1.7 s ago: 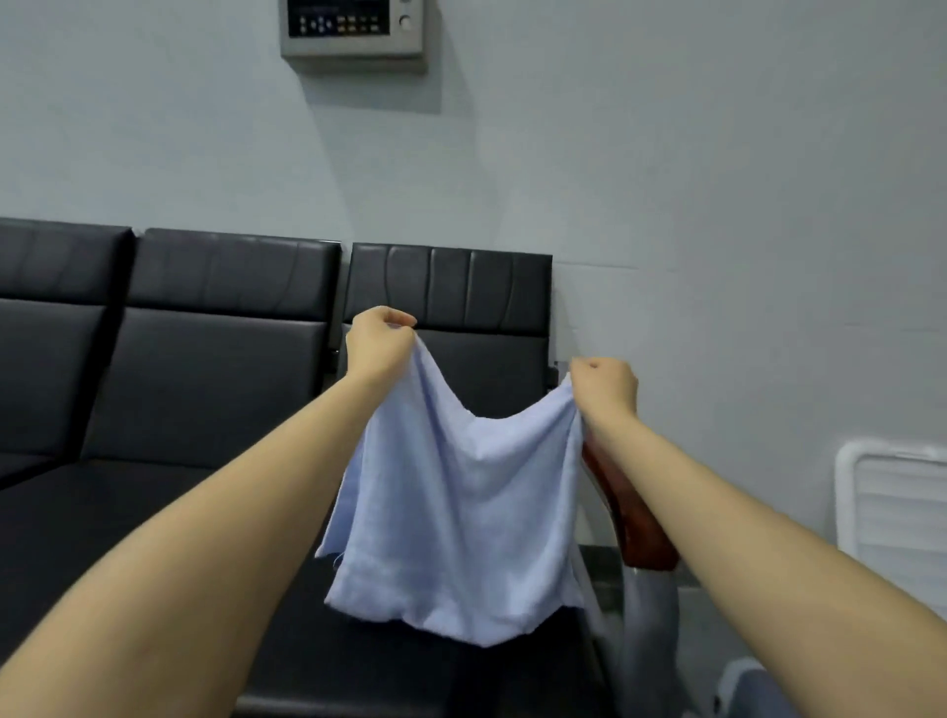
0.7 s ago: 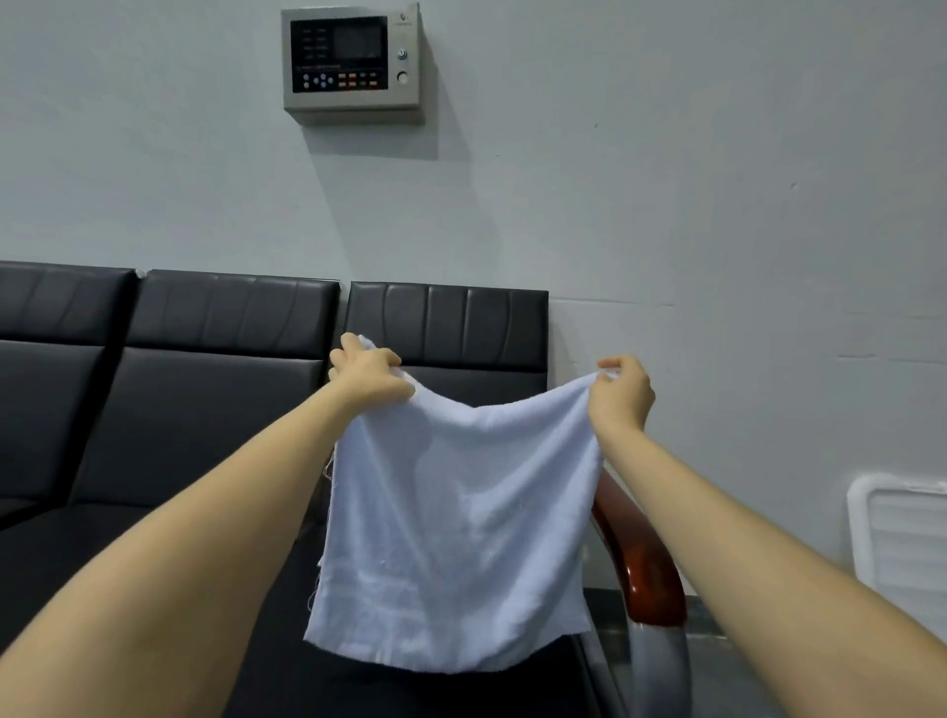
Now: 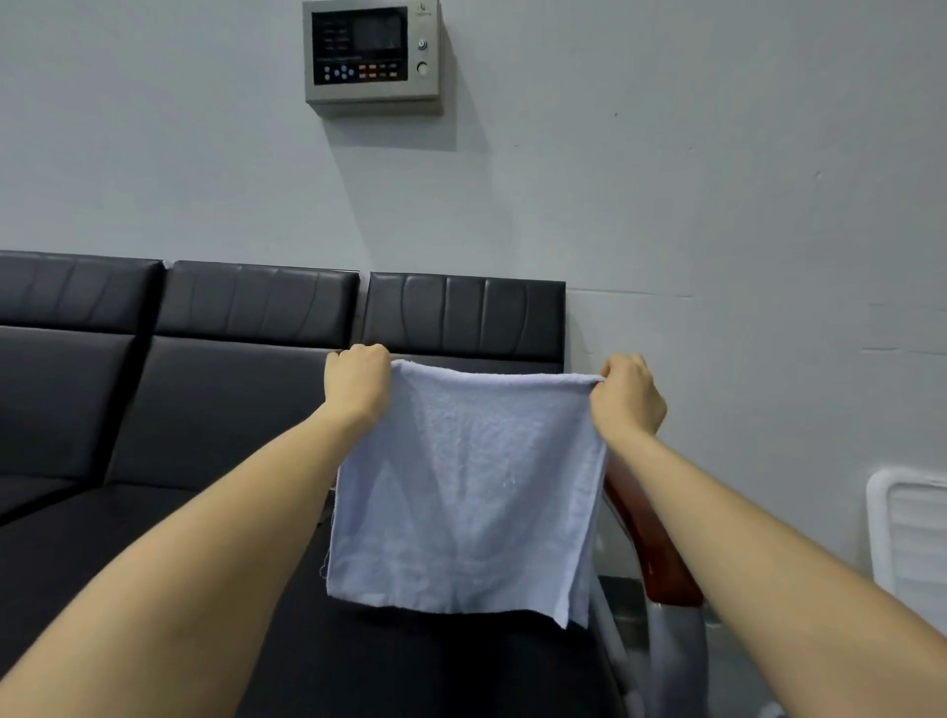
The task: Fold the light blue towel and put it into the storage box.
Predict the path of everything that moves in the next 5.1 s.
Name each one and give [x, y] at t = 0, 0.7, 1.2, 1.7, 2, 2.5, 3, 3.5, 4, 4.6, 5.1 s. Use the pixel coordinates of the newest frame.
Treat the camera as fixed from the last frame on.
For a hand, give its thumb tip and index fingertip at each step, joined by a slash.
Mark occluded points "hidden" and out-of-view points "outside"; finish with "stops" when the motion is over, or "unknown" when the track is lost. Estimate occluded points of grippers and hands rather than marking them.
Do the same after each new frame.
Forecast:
light blue towel: [471, 491] [471, 525] [469, 457] [470, 529] [468, 590] [466, 612] [456, 608] [446, 612] [435, 636] [501, 639] [488, 627]
left hand: [358, 373]/[374, 379] [365, 431]/[375, 429] [391, 386]/[397, 365] [368, 470]/[372, 490] [372, 516]/[366, 540] [357, 567]/[358, 567] [382, 546]/[335, 541] [354, 594]/[337, 584] [386, 527]/[371, 534] [482, 585]/[463, 576] [454, 606]/[422, 607]
right hand: [622, 384]/[609, 379] [604, 426]/[588, 422] [583, 403]/[569, 379] [588, 484]/[574, 481] [578, 523]/[565, 539] [558, 560]/[551, 566] [511, 548]/[514, 524] [453, 609]/[449, 580] [433, 592]/[426, 589] [545, 594]/[569, 606] [512, 609]/[547, 598]

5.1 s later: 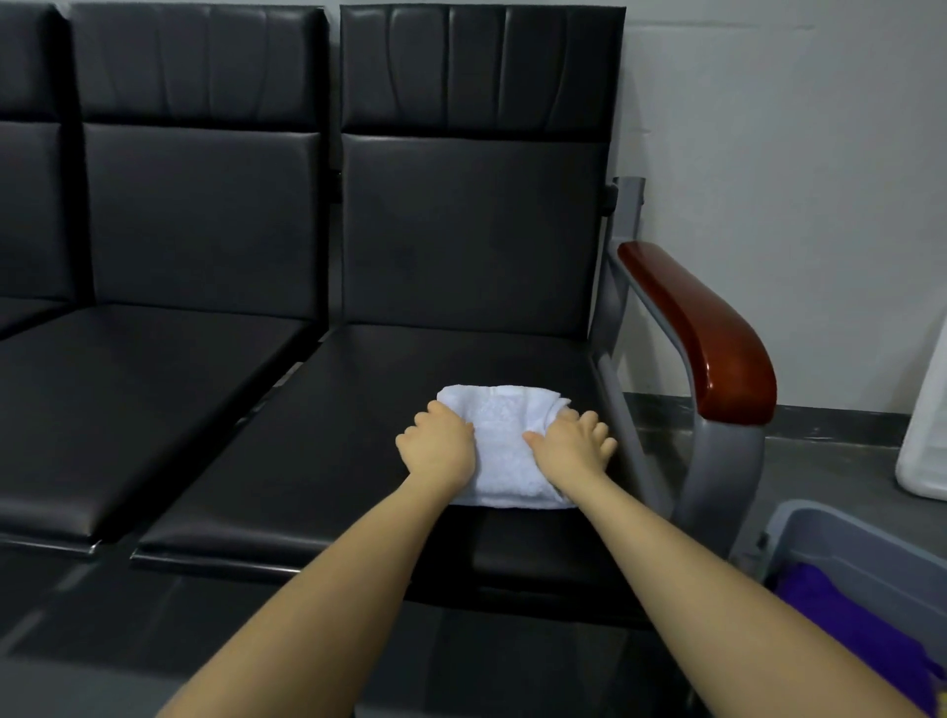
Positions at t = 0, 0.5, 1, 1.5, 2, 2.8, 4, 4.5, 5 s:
light blue towel: [503, 441] [527, 349] [780, 321] [860, 552] [797, 661] [802, 649] [724, 422] stops
gray plastic storage box: [858, 607] [858, 607] [858, 607] [858, 607] [858, 607] [858, 607] outside [930, 570] [828, 473]
left hand: [466, 421]/[432, 422] [476, 317]/[457, 316] [816, 251]/[766, 241] [905, 489]/[869, 458] [812, 593]/[811, 569] [860, 651]/[865, 622] outside outside [939, 514]/[894, 505]
right hand: [531, 425]/[570, 414] [578, 326]/[599, 299] outside outside [919, 647]/[945, 663] outside outside outside outside/[946, 505]

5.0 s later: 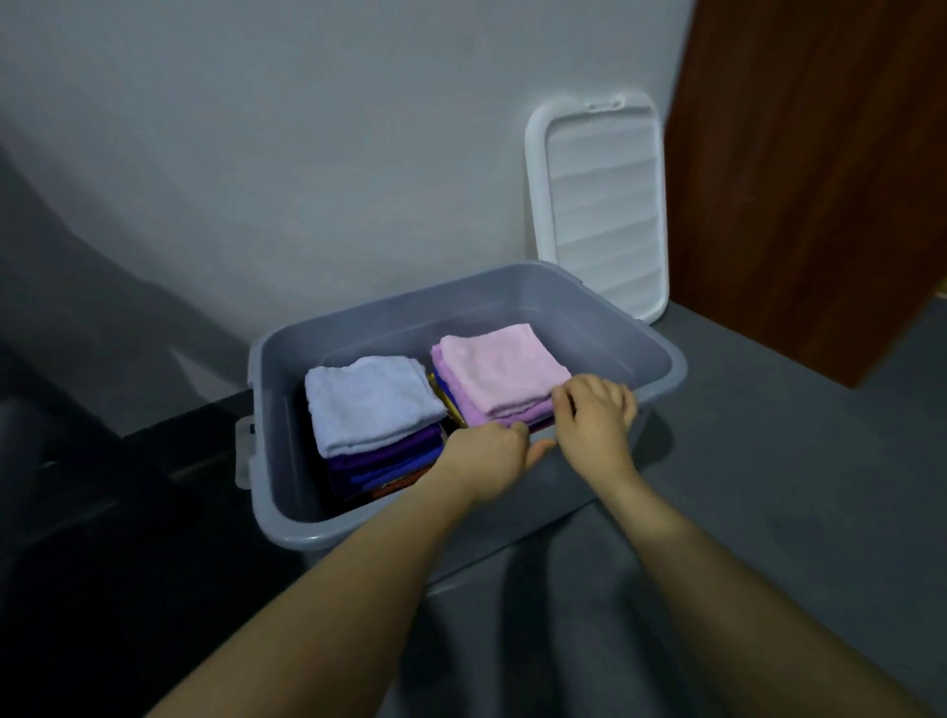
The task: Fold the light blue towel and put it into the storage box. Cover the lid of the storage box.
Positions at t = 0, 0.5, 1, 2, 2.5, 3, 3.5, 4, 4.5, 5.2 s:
gray plastic storage box: [456, 415] [441, 395] [435, 380] stops
white ribbed box lid: [599, 207] [599, 207] [599, 207] [599, 207] [604, 202] [630, 205] [667, 109] [686, 30] [628, 159] [525, 334]
left hand: [551, 436]/[515, 437] [492, 394]/[480, 409] [580, 42]/[581, 92] outside [563, 114]/[532, 112] [579, 110]/[564, 112] [633, 31]/[597, 8] outside outside/[531, 19] [347, 342]/[318, 376]
right hand: [562, 388]/[562, 407] [553, 375]/[548, 381] [722, 48]/[700, 63] outside [588, 112]/[574, 99] [628, 114]/[614, 104] outside outside [681, 104]/[648, 63] [457, 405]/[432, 374]

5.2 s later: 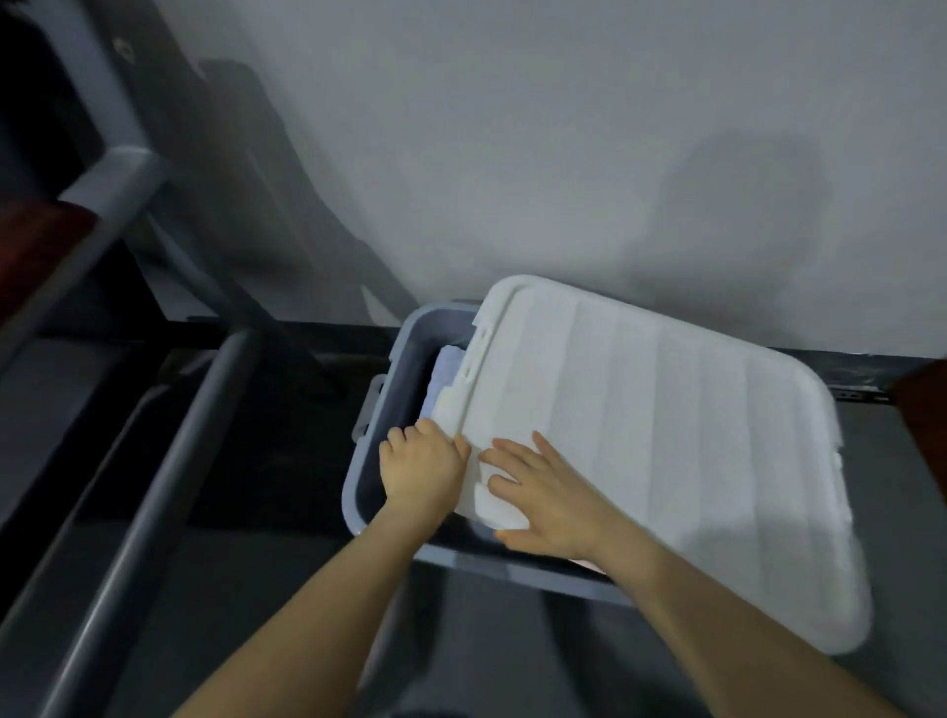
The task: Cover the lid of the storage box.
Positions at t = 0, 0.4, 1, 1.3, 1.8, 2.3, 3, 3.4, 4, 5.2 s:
white ribbed box lid: [651, 452] [585, 445] [564, 479] [559, 489] [545, 469] [531, 458] [535, 462] [542, 463] [558, 470] [558, 466]
left hand: [450, 432]/[419, 439] [386, 450]/[377, 440] [371, 472]/[346, 447] [369, 485]/[349, 459] [563, 482]/[558, 453] [684, 490]/[669, 447] [688, 497]/[674, 450] [603, 442]/[589, 410] [386, 405]/[370, 386] [380, 413]/[367, 407]
right hand: [503, 547]/[502, 502] [443, 523]/[427, 480] [407, 550]/[398, 500] [403, 542]/[414, 522] [659, 482]/[664, 449] [712, 463]/[757, 481] [740, 474]/[752, 477] [656, 458]/[672, 430] [415, 422]/[410, 388] [412, 426]/[399, 399]

